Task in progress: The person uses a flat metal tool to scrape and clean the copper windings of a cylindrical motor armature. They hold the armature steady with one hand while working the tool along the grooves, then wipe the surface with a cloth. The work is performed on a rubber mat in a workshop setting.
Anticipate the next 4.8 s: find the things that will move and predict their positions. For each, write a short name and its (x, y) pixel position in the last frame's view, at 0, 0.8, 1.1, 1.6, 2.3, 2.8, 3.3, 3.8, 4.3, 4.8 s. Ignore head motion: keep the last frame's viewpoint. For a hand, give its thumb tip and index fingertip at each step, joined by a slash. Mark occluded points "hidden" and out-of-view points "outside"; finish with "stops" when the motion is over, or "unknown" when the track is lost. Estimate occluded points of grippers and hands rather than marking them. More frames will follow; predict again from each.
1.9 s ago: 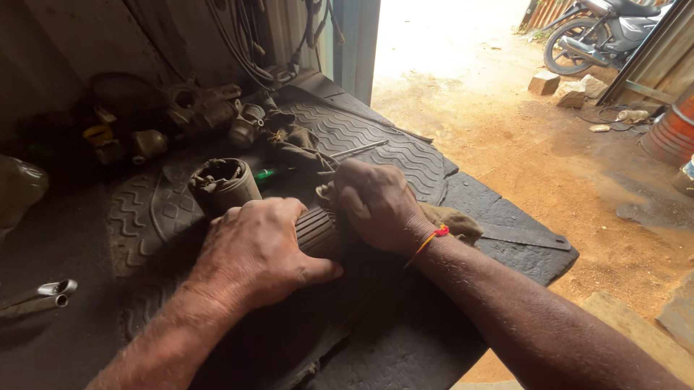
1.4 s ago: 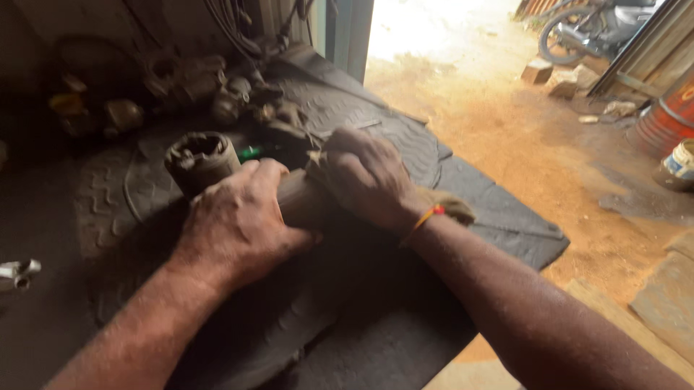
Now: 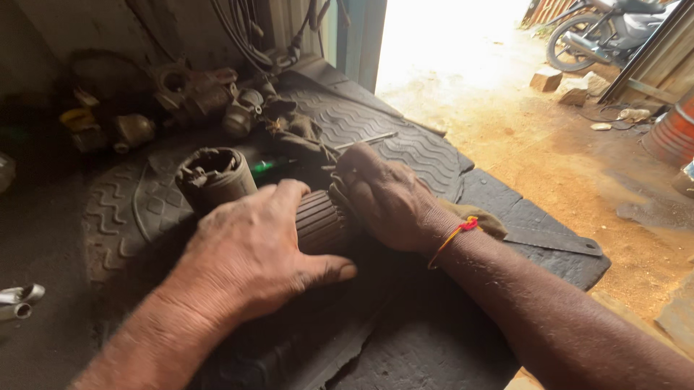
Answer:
cylindrical motor armature: (319, 222) (329, 226) (317, 206) (319, 199) (325, 207) (332, 208) (346, 213) (348, 222) (351, 209) (335, 207)
dirty olive cloth rag: (466, 218) (392, 190) (379, 204) (354, 183) (342, 170) (470, 218) (356, 185) (347, 191) (362, 182) (347, 181)
left hand: (352, 274)/(299, 213) (345, 257)/(310, 208) (342, 252)/(300, 205) (342, 246)/(297, 203) (349, 242)/(302, 184) (363, 259)/(310, 199) (386, 241)/(316, 201) (365, 286)/(309, 211) (353, 257)/(314, 217) (360, 262)/(305, 191)
right hand: (337, 193)/(348, 190) (369, 122)/(363, 136) (385, 176)/(364, 173) (358, 177)/(367, 178) (360, 180)/(350, 165) (351, 178)/(348, 168) (354, 179)/(356, 163) (360, 180)/(360, 179) (364, 171)/(369, 166) (350, 169)/(355, 165)

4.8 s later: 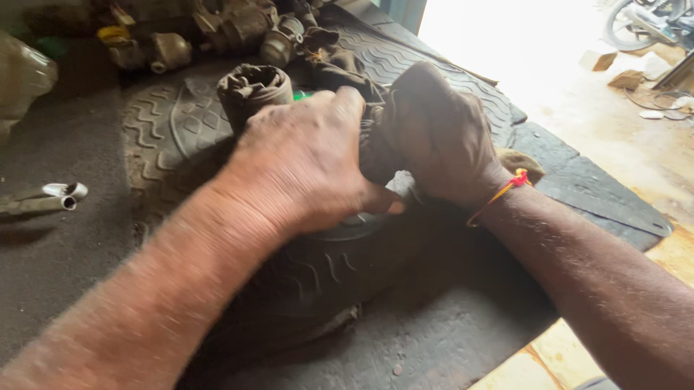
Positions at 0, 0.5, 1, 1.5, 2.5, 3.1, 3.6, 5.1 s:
cylindrical motor armature: (372, 146) (388, 150) (372, 147) (382, 154) (366, 152) (362, 152) (357, 157) (353, 168)
dirty olive cloth rag: (388, 119) (389, 119) (509, 162) (388, 124) (375, 117) (372, 122) (371, 120) (447, 116)
left hand: (393, 205)/(341, 128) (398, 189)/(349, 154) (393, 208)/(336, 122) (406, 203)/(347, 154) (387, 203)/(346, 162) (386, 204)/(346, 163) (386, 204)/(346, 160) (370, 219)/(345, 156)
right hand: (394, 105)/(399, 102) (393, 113)/(402, 113) (380, 105)/(389, 108) (386, 123)/(396, 109) (391, 104)/(394, 99) (378, 117)/(390, 120) (370, 130)/(382, 124) (467, 63)/(449, 67)

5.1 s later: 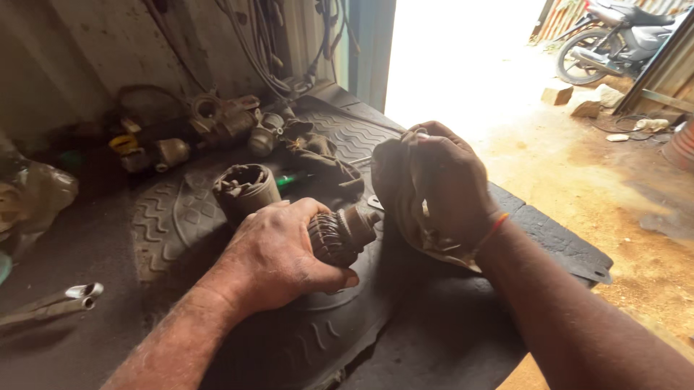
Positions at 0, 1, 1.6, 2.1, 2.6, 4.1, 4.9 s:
cylindrical motor armature: (334, 237) (346, 239) (361, 249) (359, 252) (360, 250) (365, 248) (378, 246)
dirty olive cloth rag: (403, 190) (463, 213) (432, 210) stops
left hand: (353, 282)/(327, 225) (378, 269)/(346, 198) (380, 272)/(361, 210) (384, 273)/(358, 208) (384, 275)/(357, 208) (384, 272)/(359, 209) (392, 269)/(370, 207)
right hand: (418, 140)/(404, 145) (357, 193)/(356, 166) (412, 229)/(403, 198) (404, 267)/(397, 244) (404, 286)/(406, 256) (412, 262)/(416, 249) (421, 254)/(433, 254)

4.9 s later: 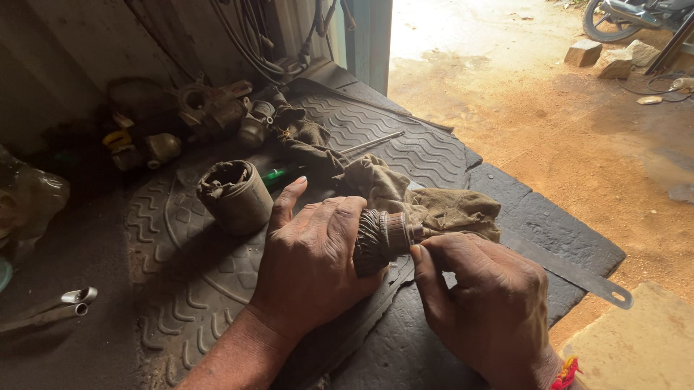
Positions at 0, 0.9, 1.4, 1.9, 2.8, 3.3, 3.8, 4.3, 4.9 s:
flat hacksaw blade: (527, 250) (527, 250) (527, 250) (533, 253) (636, 289) (610, 298) (616, 339) (627, 306) (621, 352)
left hand: (387, 263)/(361, 201) (383, 263)/(363, 204) (386, 257)/(361, 201) (382, 256)/(352, 196) (379, 259)/(348, 202) (378, 248)/(347, 201) stops
right hand: (414, 250)/(428, 249) (464, 225)/(467, 215) (536, 281)/(548, 257) (579, 295)/(580, 267) (450, 250)/(465, 230) (431, 242)/(447, 229) (433, 251)/(447, 239) (431, 239)/(444, 228) (426, 250)/(437, 240)

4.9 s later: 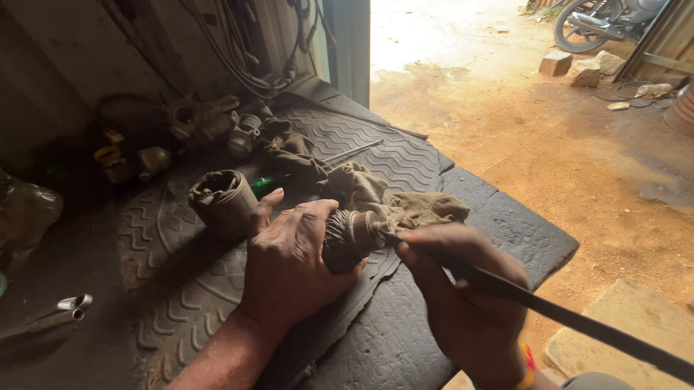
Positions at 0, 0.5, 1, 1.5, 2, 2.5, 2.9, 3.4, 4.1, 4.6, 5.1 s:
cylindrical motor armature: (343, 237) (340, 234) (344, 229) (353, 229) (355, 227) (350, 221) (350, 224) (356, 228) (357, 230) (347, 244) (316, 244)
flat hacksaw blade: (548, 310) (559, 271) (549, 286) (551, 312) (531, 308) (549, 247) (567, 268) (566, 220) (586, 208) (591, 210) (558, 192)
left hand: (359, 246)/(332, 203) (361, 251)/(329, 202) (362, 248)/(331, 199) (360, 237)/(334, 194) (365, 240)/(335, 194) (366, 242)/(330, 195) (366, 245)/(330, 193) (369, 238)/(336, 194) (374, 256)/(339, 182) (320, 278)/(322, 243) (327, 293)/(305, 225)
right hand: (403, 246)/(412, 236) (415, 251)/(427, 240) (412, 245)/(416, 231) (411, 250)/(413, 236) (410, 229)/(414, 220) (411, 214)/(415, 200) (422, 230)/(428, 217) (402, 200)/(399, 194) (425, 189)/(422, 187) (417, 190)/(415, 187) (392, 209)/(390, 205)

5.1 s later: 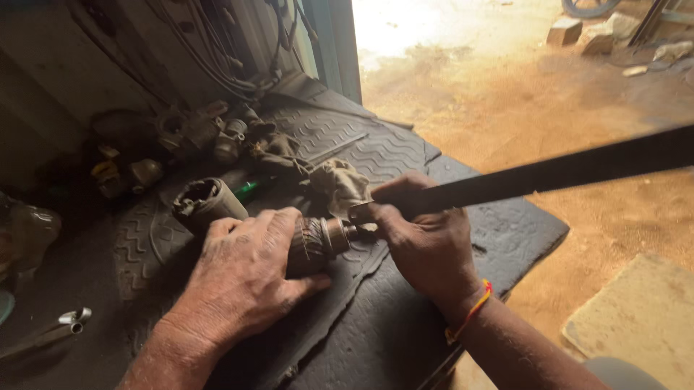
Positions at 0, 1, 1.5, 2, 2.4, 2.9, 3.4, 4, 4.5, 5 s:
cylindrical motor armature: (307, 244) (307, 243) (303, 249) (301, 254) (301, 255) (300, 258) (303, 261) (307, 262) stops
flat hacksaw blade: (526, 180) (530, 148) (487, 136) (506, 153) (491, 131) (516, 136) (504, 135) (504, 135) (491, 133) (506, 140)
left hand: (320, 291)/(296, 225) (319, 284)/(294, 209) (315, 289)/(295, 212) (309, 296)/(290, 224) (311, 294)/(295, 220) (304, 300)/(294, 226) (307, 304)/(294, 232) (310, 306)/(298, 234) (304, 302)/(299, 236) (319, 301)/(305, 231)
right hand: (376, 205)/(374, 201) (375, 204)/(371, 197) (368, 213)/(363, 209) (367, 207)/(367, 203) (362, 209)/(359, 208) (379, 206)/(372, 202) (371, 211)/(368, 209) (375, 210)/(371, 208) (379, 207)/(367, 203) (392, 210)/(380, 205)

